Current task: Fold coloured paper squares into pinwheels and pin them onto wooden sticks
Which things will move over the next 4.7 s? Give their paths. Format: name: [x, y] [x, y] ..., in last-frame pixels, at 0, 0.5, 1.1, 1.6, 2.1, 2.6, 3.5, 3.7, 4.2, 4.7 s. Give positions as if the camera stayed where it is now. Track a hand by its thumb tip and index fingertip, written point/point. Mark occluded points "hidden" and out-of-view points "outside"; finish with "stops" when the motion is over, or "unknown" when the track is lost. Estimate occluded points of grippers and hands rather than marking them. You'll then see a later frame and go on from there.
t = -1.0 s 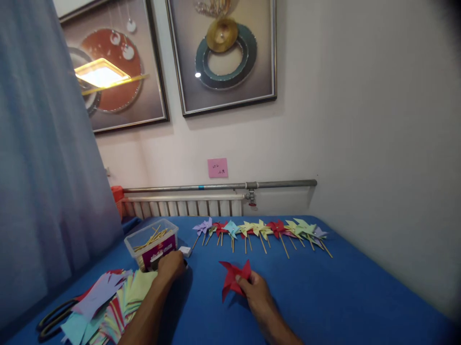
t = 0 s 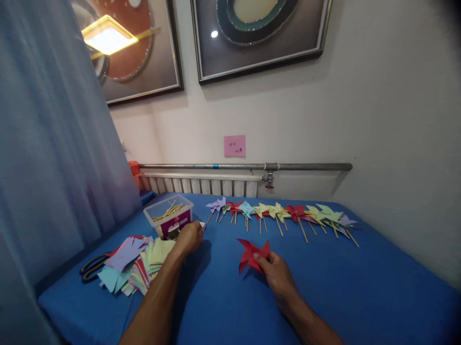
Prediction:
left hand: [202, 229]/[202, 233] [225, 254]/[224, 258] [220, 257]/[226, 259] [236, 248]/[234, 249] [251, 255]/[248, 258] [250, 256]/[249, 259] [247, 256]/[248, 259] stops

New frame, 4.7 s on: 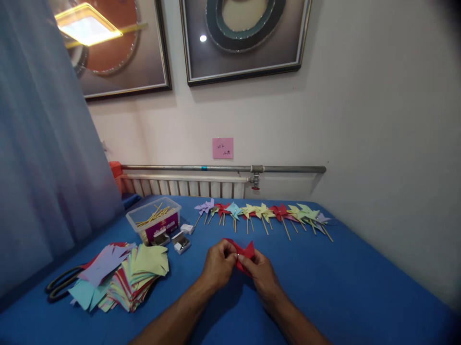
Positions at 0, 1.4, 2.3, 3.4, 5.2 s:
red paper pinwheel: [241, 256] [234, 247] [234, 249] [239, 258] hidden
small metal thumbtack: [238, 255] [231, 247] [231, 249] [239, 257] hidden
left hand: [234, 256]/[235, 257] [235, 245]/[231, 249] [235, 247]/[232, 250] [241, 256]/[231, 257] [158, 200]/[159, 200]
right hand: [237, 253]/[237, 252] [234, 255]/[240, 242] [242, 245]/[243, 245] [237, 251]/[236, 252] unknown

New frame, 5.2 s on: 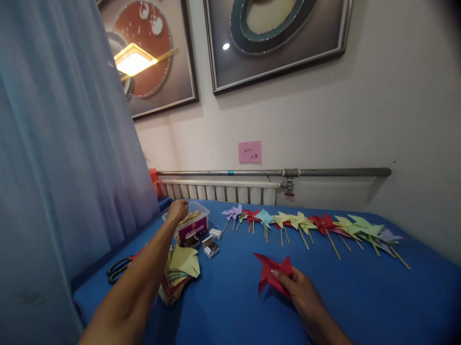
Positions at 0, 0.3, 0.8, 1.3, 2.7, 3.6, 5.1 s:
red paper pinwheel: hidden [277, 275] [276, 270] [274, 274] [275, 272] [302, 264] [285, 230]
wooden stick: hidden [205, 214] [251, 256] hidden hidden [269, 269] [273, 258]
small metal thumbtack: hidden [276, 274] [278, 271] [276, 273] [276, 273] hidden [283, 228]
left hand: [188, 205]/[190, 204] [208, 213]/[211, 211] [251, 259]/[251, 258] [264, 277]/[264, 278] [265, 280]/[266, 281] [252, 272]/[256, 276] [273, 272]/[264, 277]

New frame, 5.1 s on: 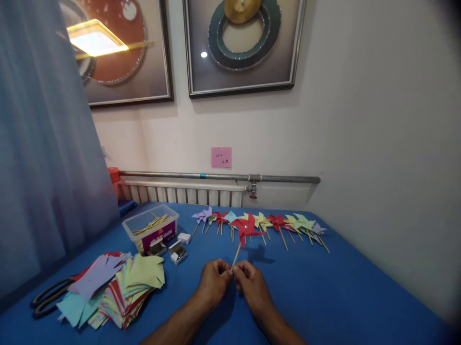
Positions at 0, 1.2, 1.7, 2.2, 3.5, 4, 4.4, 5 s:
red paper pinwheel: [246, 228] [241, 225] [262, 214] [258, 218] stops
wooden stick: [236, 255] [237, 254] [268, 235] [263, 234] stops
lavender paper square: [97, 275] [97, 275] [97, 275] [97, 275] [97, 275] [101, 269] [80, 265] [223, 248]
left hand: [236, 269]/[228, 274] [233, 274]/[234, 273] [233, 281]/[235, 279] [234, 287]/[237, 286] [185, 308]/[189, 318] [95, 288]/[100, 281] [68, 274]/[76, 271] [215, 240]/[210, 241]
right hand: [233, 264]/[233, 273] [236, 264]/[236, 273] [270, 242]/[268, 248] [268, 240]/[267, 243] [225, 282]/[223, 284] [223, 283]/[222, 285] [224, 283]/[222, 285] [236, 265]/[232, 273]

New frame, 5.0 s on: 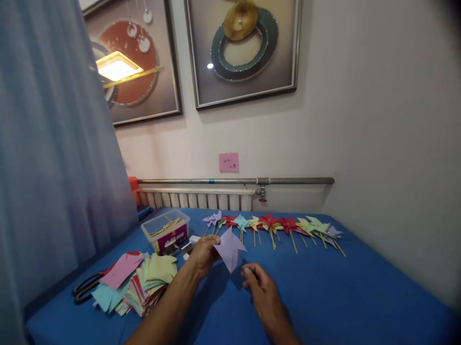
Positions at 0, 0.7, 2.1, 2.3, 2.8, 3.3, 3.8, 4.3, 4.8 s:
lavender paper square: [230, 248] [253, 261] [246, 272] stops
left hand: [223, 240]/[219, 242] [243, 267]/[247, 265] [239, 260]/[233, 262] [238, 261]/[233, 262] [233, 265]/[237, 266] [232, 268]/[241, 269] [241, 265]/[240, 266] [244, 260]/[239, 267] [242, 260]/[237, 267]
right hand: [243, 264]/[240, 273] [253, 259]/[252, 263] [246, 263]/[244, 266] [246, 264]/[244, 266] [247, 265]/[244, 268] [246, 264]/[244, 265] [248, 267]/[248, 263] [248, 265]/[248, 263] [247, 264]/[243, 265]

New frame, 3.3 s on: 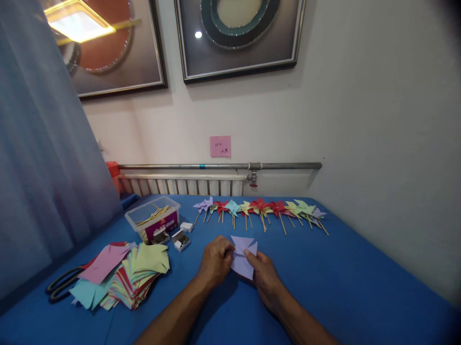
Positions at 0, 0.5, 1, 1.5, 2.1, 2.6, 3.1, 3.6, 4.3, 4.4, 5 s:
left hand: [226, 252]/[235, 253] [235, 250]/[234, 250] [239, 245]/[232, 251] [236, 245]/[231, 251] [239, 246]/[232, 255] [238, 244]/[231, 255] [239, 246]/[230, 254] [238, 242]/[230, 254] [241, 252]/[230, 256] stops

